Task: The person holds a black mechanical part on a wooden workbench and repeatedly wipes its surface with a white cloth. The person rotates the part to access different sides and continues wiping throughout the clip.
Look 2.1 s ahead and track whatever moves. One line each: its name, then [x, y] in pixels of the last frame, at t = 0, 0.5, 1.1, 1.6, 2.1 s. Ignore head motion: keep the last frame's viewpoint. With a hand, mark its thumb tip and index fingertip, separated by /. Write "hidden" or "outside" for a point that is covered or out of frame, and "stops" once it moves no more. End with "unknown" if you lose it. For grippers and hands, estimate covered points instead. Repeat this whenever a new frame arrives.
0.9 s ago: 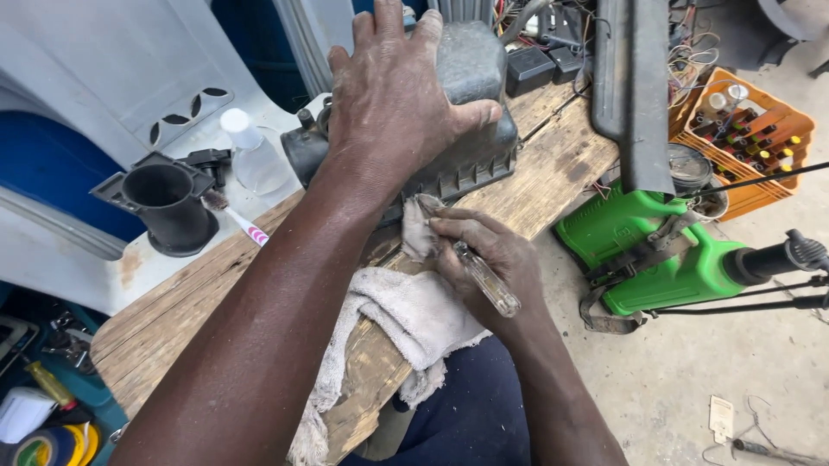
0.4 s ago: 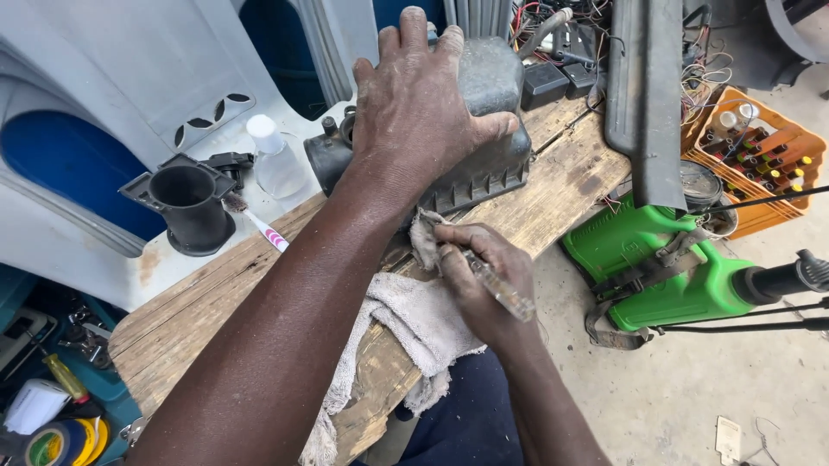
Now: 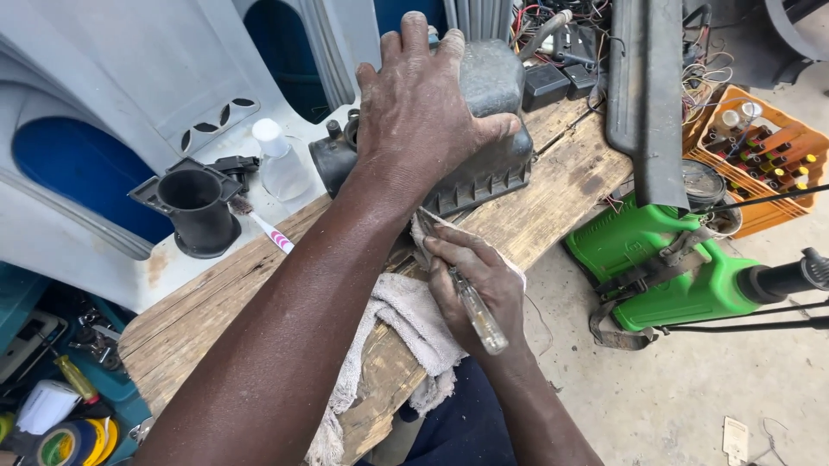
clear-handled screwdriver: [469, 300] [458, 292] [505, 241] [512, 249] [478, 299]
right hand: [432, 262]/[428, 242] [432, 249]/[423, 240] [451, 224]/[437, 216] [456, 228]/[447, 218] [434, 258]/[429, 245]

